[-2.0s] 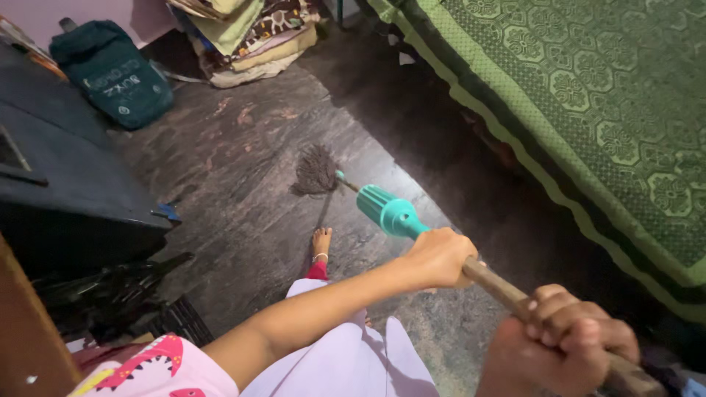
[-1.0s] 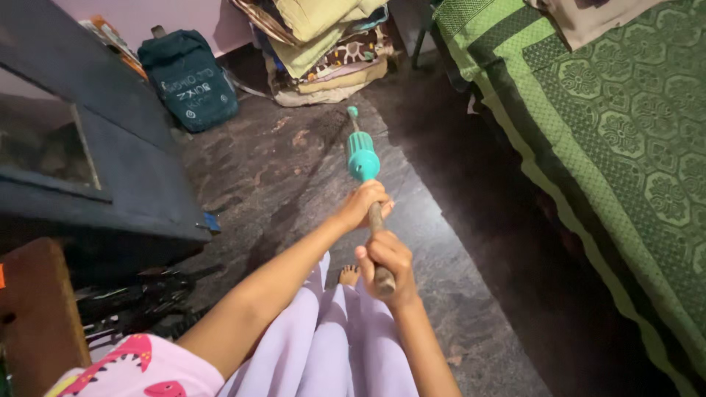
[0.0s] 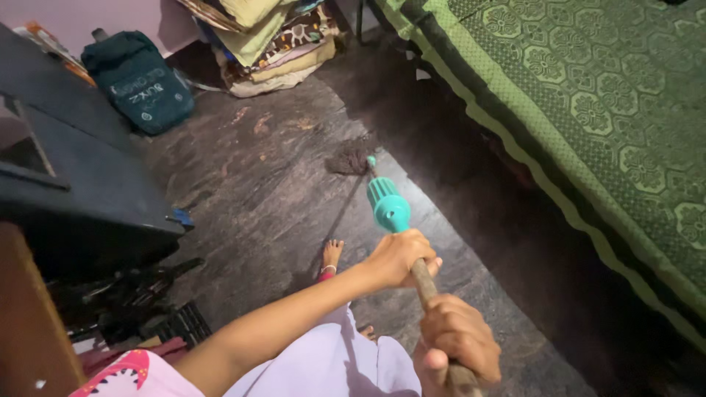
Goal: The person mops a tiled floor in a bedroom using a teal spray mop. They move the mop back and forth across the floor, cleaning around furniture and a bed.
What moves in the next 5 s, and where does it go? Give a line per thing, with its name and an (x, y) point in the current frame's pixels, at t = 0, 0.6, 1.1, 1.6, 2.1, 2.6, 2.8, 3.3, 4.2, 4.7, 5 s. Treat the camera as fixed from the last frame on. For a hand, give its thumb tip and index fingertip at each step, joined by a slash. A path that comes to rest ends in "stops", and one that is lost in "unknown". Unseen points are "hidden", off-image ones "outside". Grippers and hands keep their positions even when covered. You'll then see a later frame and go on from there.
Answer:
mop with wooden handle and teal wringer: (392, 212) (346, 62) (348, 82) (404, 267) (413, 247) (392, 91) (396, 68) (399, 106) (426, 371) (423, 221) (421, 183)
left hand: (437, 264)/(421, 267) (372, 112)/(360, 112) (366, 137)/(352, 137) (411, 302)/(393, 306) (421, 283)/(403, 285) (409, 153)/(392, 155) (409, 130)/(395, 130) (412, 166)/(401, 163) outside (421, 282)/(407, 275) (407, 251)/(397, 243)
right hand: (431, 358)/(432, 349) (329, 101)/(336, 116) (311, 141)/(324, 153) (340, 390)/outside (354, 351)/(380, 378) (350, 134)/(367, 163) (354, 107)/(368, 134) (376, 154)/(382, 171) outside (381, 304)/(379, 332) (372, 248)/(366, 265)

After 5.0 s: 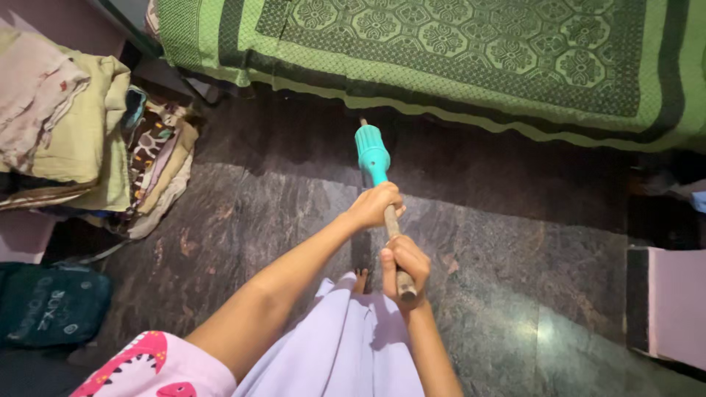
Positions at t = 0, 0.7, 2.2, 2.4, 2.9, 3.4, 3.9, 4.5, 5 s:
mop with wooden handle and teal wringer: (374, 158) (462, 311) (491, 207) (515, 231) (589, 307) (574, 211) (575, 139) (612, 206) (685, 341)
left hand: (405, 210)/(392, 210) (490, 342)/(467, 340) (491, 259)/(473, 255) (512, 276)/(493, 272) (579, 343)/(551, 336) (563, 263)/(544, 261) (557, 208)/(545, 204) (587, 258)/(565, 253) (640, 366)/(618, 361)
right hand: (385, 246)/(392, 261) outside (475, 313)/(488, 335) (499, 337)/(512, 367) outside (601, 321)/(598, 343) (573, 228)/(579, 245) (607, 312)/(624, 342) outside

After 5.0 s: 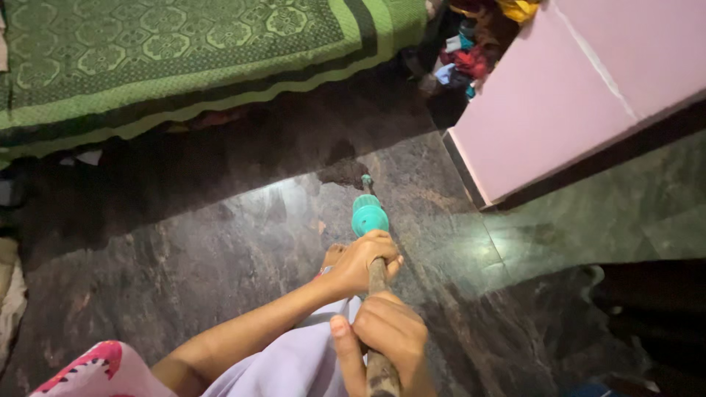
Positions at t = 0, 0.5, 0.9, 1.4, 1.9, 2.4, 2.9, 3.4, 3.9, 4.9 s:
mop with wooden handle and teal wringer: (370, 221) (369, 143) (364, 103) (375, 104) (466, 208) (513, 278) (437, 142) (365, 120) (402, 226) (230, 220)
left hand: (399, 263)/(385, 267) (400, 192)/(389, 197) (390, 154)/(378, 159) (396, 161)/(387, 159) (494, 261)/(480, 258) (576, 355)/(534, 344) (486, 206)/(464, 198) (432, 160)/(416, 160) (470, 232)/(447, 238) (309, 209)/(301, 209)
right hand: (340, 314)/(366, 343) (369, 198)/(379, 222) (355, 144)/(362, 163) (351, 164)/(364, 173) (465, 283)/(491, 321) outside (481, 232)/(503, 257) (460, 184)/(484, 189) (564, 250)/(604, 257) (312, 184)/(322, 201)

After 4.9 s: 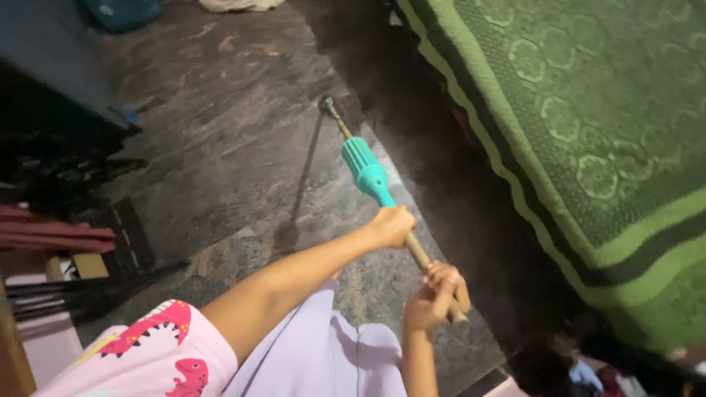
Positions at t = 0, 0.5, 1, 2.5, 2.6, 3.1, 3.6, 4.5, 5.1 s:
mop with wooden handle and teal wringer: (371, 178) (389, 228) (483, 367) (400, 210) (418, 245) outside (439, 292) (356, 191) outside
left hand: (406, 242)/(403, 234) (445, 274)/(436, 273) outside (455, 268)/(455, 260) (486, 310)/(483, 301) outside (533, 347)/(510, 344) (416, 228)/(406, 231) outside
right hand: (454, 273)/(437, 288) (486, 345)/(473, 358) outside (464, 291)/(451, 287) (525, 349)/(508, 338) outside outside (404, 260)/(400, 270) outside

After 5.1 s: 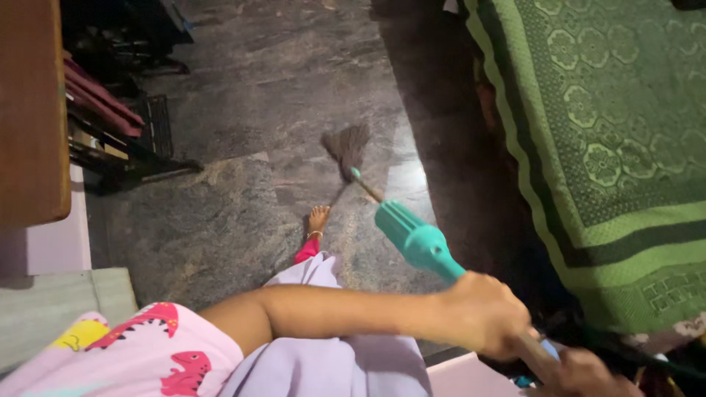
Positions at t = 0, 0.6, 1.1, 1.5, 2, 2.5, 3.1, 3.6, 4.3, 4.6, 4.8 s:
mop with wooden handle and teal wringer: (422, 245) (414, 169) (339, 71) (339, 86) (427, 263) (416, 232) (245, 87) (268, 129) (374, 238) (321, 166) (257, 116)
left hand: (526, 345)/(500, 338) (493, 243)/(471, 245) (386, 137)/(380, 135) (387, 152)/(385, 149) (546, 361)/(538, 348) (513, 321)/(509, 306) (317, 141)/(316, 138) (344, 181)/(348, 177) (467, 312)/(461, 304) (406, 219)/(399, 216) (346, 161)/(341, 162)
right hand: (610, 362)/(574, 360) (544, 284)/(540, 279) (383, 116)/(375, 129) (387, 135)/(378, 149) (628, 381)/(595, 379) (602, 347)/(578, 337) (315, 127)/(310, 141) (355, 171)/(345, 193) (568, 355)/(554, 351) (490, 257)/(461, 246) (357, 152)/(357, 169)

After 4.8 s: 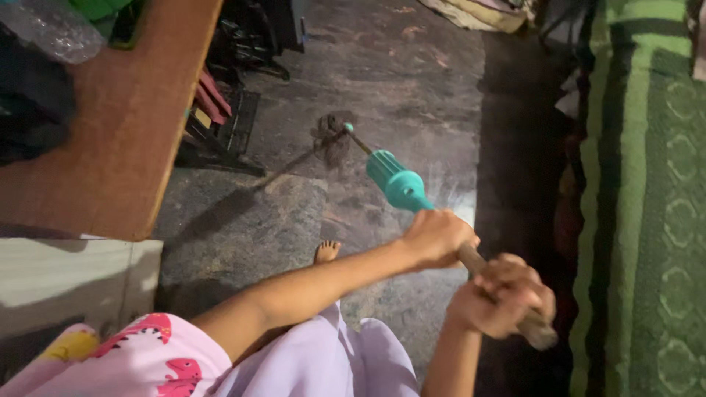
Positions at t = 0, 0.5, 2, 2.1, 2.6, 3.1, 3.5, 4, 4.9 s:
mop with wooden handle and teal wringer: (403, 189) (337, 142) (372, 221) (347, 203) (294, 187) (393, 284) (444, 309) (337, 214) (409, 291)
left hand: (467, 253)/(460, 251) (381, 199)/(381, 198) (479, 271)/(475, 267) (448, 246)/(443, 242) (376, 221)/(377, 217) (502, 356)/(498, 344) (573, 396)/(562, 386) (424, 256)/(420, 251) (522, 373)/(513, 360)
right hand: (528, 285)/(512, 293) (397, 209)/(386, 217) (583, 319)/(549, 296) (548, 281)/(514, 270) (408, 236)/(401, 252) outside outside (497, 284)/(488, 278) outside

